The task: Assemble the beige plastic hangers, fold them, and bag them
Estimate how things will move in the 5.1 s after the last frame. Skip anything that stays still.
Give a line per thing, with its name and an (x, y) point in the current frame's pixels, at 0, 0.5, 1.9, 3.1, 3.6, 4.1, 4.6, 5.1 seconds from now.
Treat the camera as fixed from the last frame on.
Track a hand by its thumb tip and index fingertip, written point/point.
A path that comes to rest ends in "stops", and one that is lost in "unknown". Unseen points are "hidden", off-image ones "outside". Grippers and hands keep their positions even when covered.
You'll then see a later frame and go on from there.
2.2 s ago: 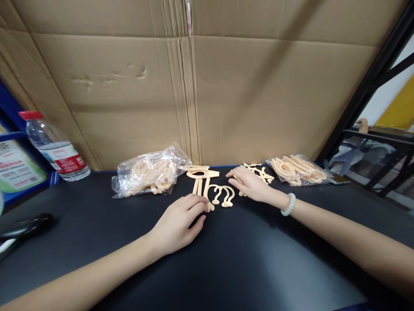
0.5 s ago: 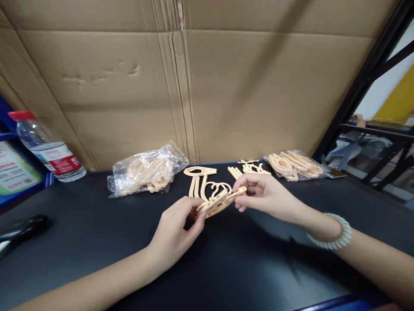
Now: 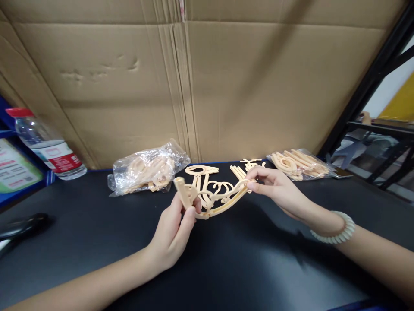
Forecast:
beige folding plastic hanger: (210, 203) (218, 223) (197, 252) (211, 223) (206, 211) (200, 211) (202, 212) (205, 215)
beige curved hanger arm: hidden hidden hidden hidden (242, 198) (254, 213) (247, 160) (211, 169)
small beige hanger extension: hidden (245, 188) hidden (259, 162) (259, 162) (259, 162) hidden hidden
left hand: (193, 205)/(199, 208) (218, 242)/(220, 234) (220, 219)/(220, 239) (214, 203)/(220, 212) (210, 203)/(214, 210) (205, 196)/(205, 215) (205, 196)/(207, 216) (211, 198)/(212, 218)
right hand: (245, 184)/(248, 187) (234, 202)/(237, 198) unknown

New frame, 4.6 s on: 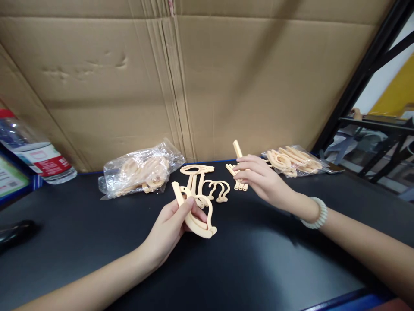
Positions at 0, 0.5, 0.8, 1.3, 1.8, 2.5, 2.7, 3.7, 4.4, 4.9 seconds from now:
beige folding plastic hanger: (194, 213) (197, 216) (200, 217) (200, 217) (208, 224) (203, 212) (203, 218) (192, 239) (178, 242) (201, 230)
beige curved hanger arm: (240, 159) (203, 170) stops
small beige hanger extension: hidden hidden hidden hidden hidden (241, 223) (246, 228) (227, 233) (250, 161) (248, 163)
left hand: (198, 196)/(200, 217) (203, 199)/(206, 219) (206, 202)/(208, 211) (211, 219)/(205, 191) (215, 225)/(215, 210) (198, 213)/(208, 198) (198, 216)/(210, 204) (201, 222)/(207, 230) (200, 200)/(199, 209) (196, 196)/(191, 204)
right hand: (246, 178)/(235, 181) (243, 190)/(226, 194) (233, 204)/(218, 201) (233, 214)/(222, 220) (225, 230)/(206, 210) (223, 202)/(222, 204) (222, 205)/(223, 221) (227, 236)/(228, 246) (256, 181)/(238, 181) (231, 228)/(210, 219)

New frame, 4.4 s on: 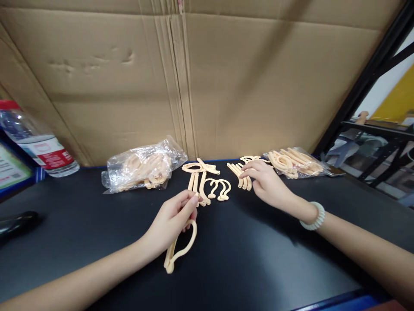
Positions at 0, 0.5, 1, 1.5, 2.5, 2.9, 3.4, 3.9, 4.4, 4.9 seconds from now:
beige folding plastic hanger: (181, 238) (204, 226) (200, 224) (197, 223) (187, 208) (179, 196) (176, 183) (178, 178) (186, 184) (187, 184)
beige curved hanger arm: (207, 168) (207, 168) (207, 168) (207, 168) (207, 168) (207, 168) (207, 168) (207, 168) (208, 168) (265, 166)
beige hanger hook: hidden (214, 217) (228, 213) (234, 214) (229, 218) (229, 192) stops
left hand: (203, 197)/(201, 206) (199, 193)/(194, 200) (196, 196)/(194, 189) (219, 230)/(215, 236) (201, 218)/(210, 220) (186, 207)/(200, 206) (180, 195)/(181, 190) (166, 195)/(177, 194) (194, 207)/(200, 202) (192, 206)/(198, 201)
right hand: (258, 181)/(240, 180) (234, 226)/(214, 216) (226, 238)/(227, 234) (224, 233)/(230, 233) (225, 236)/(223, 237) (230, 205)/(222, 202) (232, 196)/(223, 192) (234, 176)/(228, 175) (213, 170)/(217, 175) (258, 167)/(254, 167)

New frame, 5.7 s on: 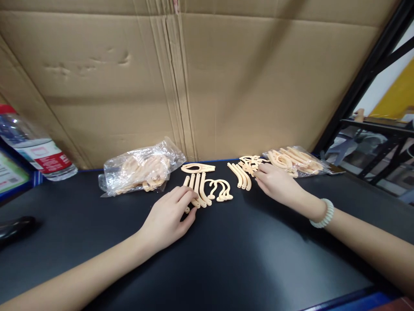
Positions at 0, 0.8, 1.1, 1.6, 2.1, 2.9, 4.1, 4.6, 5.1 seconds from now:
beige folding plastic hanger: (186, 185) (186, 185) (186, 185) (186, 185) (186, 185) (182, 186) (184, 181) (183, 181) (178, 182)
beige folding plastic hanger: (198, 168) (198, 168) (198, 168) (198, 168) (198, 168) (198, 168) (198, 168) (194, 164) (217, 150)
beige curved hanger arm: (250, 169) (242, 172) (244, 172) (240, 172) (241, 176) (239, 173) (236, 166) (238, 167) (240, 168)
beige hanger hook: (227, 190) (227, 190) (227, 190) (227, 190) (227, 190) (223, 191) (223, 181) stops
bunch of beige curved hanger arms: (199, 189) (199, 189) (199, 189) (199, 189) (199, 189) (195, 186) (195, 180) (194, 180) (189, 178)
bunch of beige hanger hooks: (217, 190) (217, 190) (217, 190) (217, 190) (217, 190) (215, 190) (213, 181) stops
bunch of beige curved hanger arms: (240, 175) (240, 175) (240, 175) (240, 175) (240, 175) (240, 175) (226, 166) (228, 167) (230, 168)
left hand: (193, 207)/(198, 202) (193, 207)/(198, 204) (193, 206)/(198, 203) (192, 207)/(199, 204) (191, 206)/(197, 203) (208, 233)/(212, 200) (202, 217)/(206, 192) (199, 217)/(206, 194) (196, 209)/(201, 189)
right hand: (258, 177)/(258, 183) (251, 183)/(245, 186) (252, 177)/(248, 177) (258, 183)/(245, 184) (256, 185)/(242, 188) (221, 203)/(215, 197) (230, 174)/(226, 172) (198, 165)/(197, 162) (224, 150)/(224, 149)

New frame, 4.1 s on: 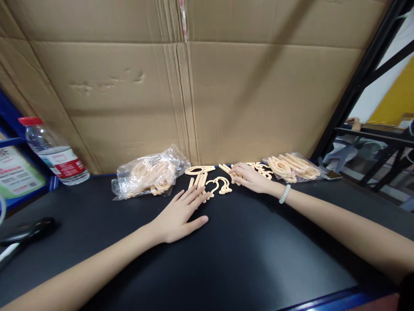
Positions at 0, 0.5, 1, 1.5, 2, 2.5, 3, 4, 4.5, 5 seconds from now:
beige folding plastic hanger: (191, 185) (190, 184) (185, 185) (183, 177) (189, 177) stops
beige folding plastic hanger: (200, 169) (198, 169) (219, 156) (236, 173) (236, 181) (229, 202) (227, 207) (227, 218) (215, 199) (225, 212)
small beige hanger extension: hidden hidden hidden hidden hidden hidden hidden hidden (229, 194) (253, 199)
bunch of beige curved hanger arms: (201, 184) (199, 183) (195, 181) (194, 177) (198, 176) stops
left hand: (207, 218)/(210, 195) (205, 218)/(210, 197) (202, 211)/(205, 192) (191, 190)/(197, 183) (193, 195)/(195, 195) (214, 211)/(214, 197) (220, 214)/(216, 221) (222, 222)/(226, 219) (201, 197)/(202, 207) (221, 223)/(223, 217)
right hand: (232, 179)/(228, 177) (202, 170)/(201, 167) (226, 156)/(226, 155) (248, 175)/(246, 172) (247, 182)/(246, 177) (239, 200)/(235, 193) (238, 203)/(233, 179) (231, 218)/(238, 216) (238, 193)/(243, 198) (236, 208)/(241, 207)

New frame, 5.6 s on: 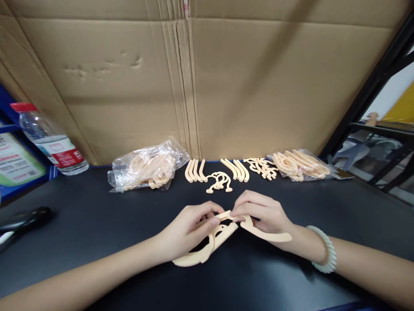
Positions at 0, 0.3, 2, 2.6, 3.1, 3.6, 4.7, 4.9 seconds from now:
beige folding plastic hanger: (213, 236) (214, 236) (199, 225) (198, 215) (211, 211) (214, 211) (208, 206) (208, 205)
small beige hanger extension: (262, 232) (261, 242) (298, 136) (261, 165) (261, 165) (261, 165) hidden hidden
beige curved hanger arm: hidden hidden hidden hidden hidden (241, 200) (240, 170) (231, 169)
left hand: (221, 219)/(226, 221) (219, 220)/(222, 226) (215, 203)/(216, 218) (210, 201)/(213, 194) (203, 183)/(222, 191) (217, 199)/(222, 206) (212, 191)/(215, 207) (212, 192)/(216, 207)
right hand: (237, 216)/(231, 219) (239, 218)/(235, 226) (280, 156)/(277, 144) (237, 212)/(222, 201) (226, 231)/(218, 233) (230, 220)/(232, 223) (253, 172)/(247, 173) (249, 177)/(245, 179)

